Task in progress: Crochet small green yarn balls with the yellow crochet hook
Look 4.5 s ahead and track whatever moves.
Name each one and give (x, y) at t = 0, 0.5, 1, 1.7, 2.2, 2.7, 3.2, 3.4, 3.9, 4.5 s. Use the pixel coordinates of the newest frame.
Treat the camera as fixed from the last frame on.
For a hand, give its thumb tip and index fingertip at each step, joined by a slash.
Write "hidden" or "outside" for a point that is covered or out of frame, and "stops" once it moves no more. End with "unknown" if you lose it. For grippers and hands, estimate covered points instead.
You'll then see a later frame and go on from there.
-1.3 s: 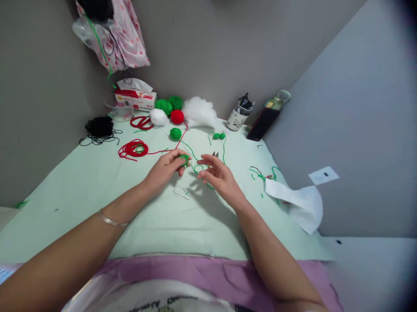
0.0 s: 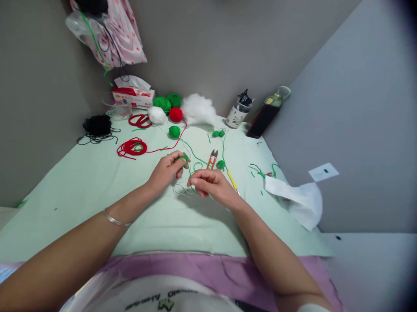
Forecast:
small green crochet piece with trailing yarn: (185, 159) (185, 163) (187, 162) (192, 170) (196, 172) stops
yellow crochet hook: (232, 180) (232, 180) (235, 182) (239, 160) (225, 156) (228, 155) (227, 155) (227, 155) (225, 156) (224, 164)
left hand: (187, 161)/(187, 164) (189, 161)/(189, 163) (193, 162)/(192, 163) (197, 167)/(198, 169) (201, 169)/(201, 169) stops
right hand: (190, 180)/(190, 187) (197, 183)/(196, 193) (231, 172)/(229, 166) (241, 151)/(236, 150) (235, 147)/(227, 152) (238, 148)/(231, 150) (237, 148)/(230, 151) (238, 148)/(230, 152) (235, 149)/(228, 152) (216, 163)/(211, 161)

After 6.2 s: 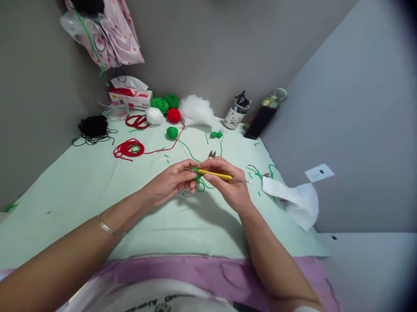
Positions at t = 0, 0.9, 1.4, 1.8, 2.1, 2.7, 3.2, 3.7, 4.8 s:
small green crochet piece with trailing yarn: (197, 173) (217, 164) (210, 178) (215, 177) (216, 176) (214, 179) (215, 181) (214, 180) (213, 188)
yellow crochet hook: (216, 175) (235, 169) (231, 178) (238, 183) (237, 184) (236, 190) (245, 191) (250, 188) (263, 181)
left hand: (201, 173)/(203, 171) (200, 169)/(189, 186) (172, 124)/(167, 145) (206, 177)/(204, 181) (211, 180)/(220, 154) (215, 182)/(226, 153) (218, 186)/(220, 159) (220, 187)/(212, 152) (214, 195)/(222, 170)
right hand: (204, 174)/(201, 166) (215, 165)/(215, 156) (211, 173)/(208, 164) (218, 173)/(218, 165) (218, 172)/(219, 167) (219, 177)/(215, 167) (227, 177)/(224, 170) (236, 178)/(229, 182) (248, 181)/(238, 184)

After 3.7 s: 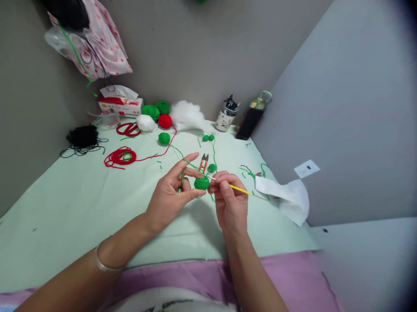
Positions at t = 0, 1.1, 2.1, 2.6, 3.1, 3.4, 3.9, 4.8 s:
small green crochet piece with trailing yarn: (202, 183) (202, 191) (207, 188) (204, 190) (201, 194) (204, 192) (204, 189) (204, 197)
yellow crochet hook: (235, 188) (246, 181) (225, 232) (254, 209) (251, 189) (227, 225) (255, 192) (248, 185)
left hand: (208, 190)/(199, 156) (203, 198)/(210, 172) (212, 194)/(209, 169) (209, 197)/(209, 166) (203, 201)/(214, 180) (212, 198)/(213, 172) (206, 193)/(213, 178) (206, 203)/(218, 182)
right hand: (221, 180)/(216, 184) (233, 181)/(223, 185) (215, 200)/(204, 196) (225, 196)/(220, 191) (236, 186)/(228, 191) (213, 196)/(206, 190) (238, 187)/(231, 187) (231, 186)/(223, 191)

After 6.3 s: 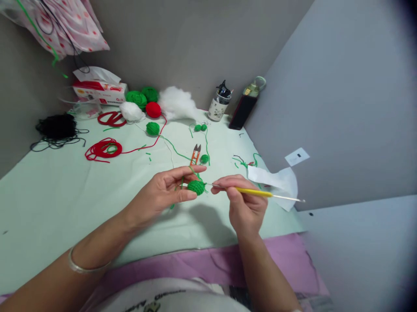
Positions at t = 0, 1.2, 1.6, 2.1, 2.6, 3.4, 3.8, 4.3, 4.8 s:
small green crochet piece with trailing yarn: (196, 187) (196, 193) (194, 193) (199, 188) (195, 191) (197, 195) (194, 195) (194, 198) (200, 193)
yellow crochet hook: (253, 192) (242, 179) (239, 188) (214, 230) (248, 199) (239, 191) (241, 183) (231, 199) (215, 237)
left hand: (200, 194)/(205, 168) (200, 201)/(211, 177) (197, 198)/(209, 184) (204, 193)/(207, 170) (200, 198)/(203, 163) (200, 203)/(205, 172) (191, 198)/(206, 174) (195, 201)/(206, 191) (205, 198)/(203, 170)
right hand: (229, 186)/(222, 185) (223, 181)/(214, 185) (216, 189)/(207, 190) (205, 196)/(191, 196) (221, 193)/(215, 189) (217, 189)/(211, 189) (222, 186)/(212, 190) (207, 199)/(200, 202) (204, 203)/(192, 202)

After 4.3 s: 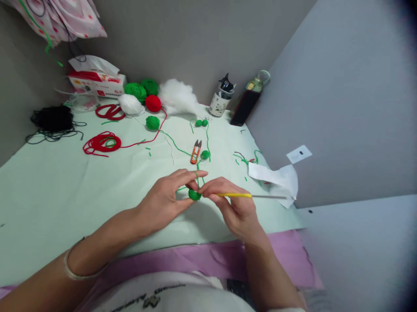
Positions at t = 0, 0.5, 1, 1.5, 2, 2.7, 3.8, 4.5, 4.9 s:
small green crochet piece with trailing yarn: (195, 194) (201, 188) (200, 187) (201, 190) (199, 195) (199, 203) (195, 191) (198, 188) (194, 185)
yellow crochet hook: (234, 195) (216, 234) (230, 222) (252, 204) (254, 187) (253, 187) (241, 190) (237, 188) (235, 185)
left hand: (196, 196)/(207, 187) (206, 194)/(204, 165) (208, 195)/(201, 158) (207, 201)/(208, 164) (203, 205)/(210, 177) (200, 208)/(212, 189) (199, 201)/(209, 175) (203, 192)/(204, 170) (198, 190)/(197, 163)
right hand: (209, 195)/(202, 197) (205, 199)/(194, 197) (209, 196)/(201, 188) (222, 192)/(217, 187) (233, 187)/(226, 188) (236, 189)/(230, 192) (218, 187)/(212, 186) (215, 182)/(209, 181) (216, 179)/(210, 181)

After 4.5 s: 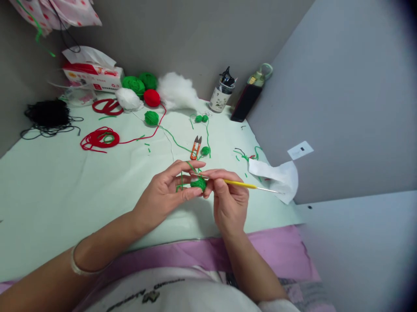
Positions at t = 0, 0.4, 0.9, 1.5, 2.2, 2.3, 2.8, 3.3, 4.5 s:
yellow crochet hook: (238, 184) (237, 181) (235, 176) (241, 175) (242, 201) (233, 215) (243, 200) (239, 185) (214, 227)
left hand: (204, 188)/(205, 166) (199, 186)/(198, 158) (195, 192)/(207, 169) (194, 194)/(208, 170) (202, 189)/(202, 163) (202, 186)/(200, 160) (202, 187)/(201, 162) (204, 192)/(205, 166) (205, 187)/(207, 169)
right hand: (216, 177)/(210, 177) (217, 175)/(211, 176) (216, 175)/(210, 179) (220, 181)/(212, 185) (213, 192)/(202, 193) (208, 193)/(198, 190) (214, 190)/(208, 184) (218, 183)/(209, 183) (203, 193)/(191, 194)

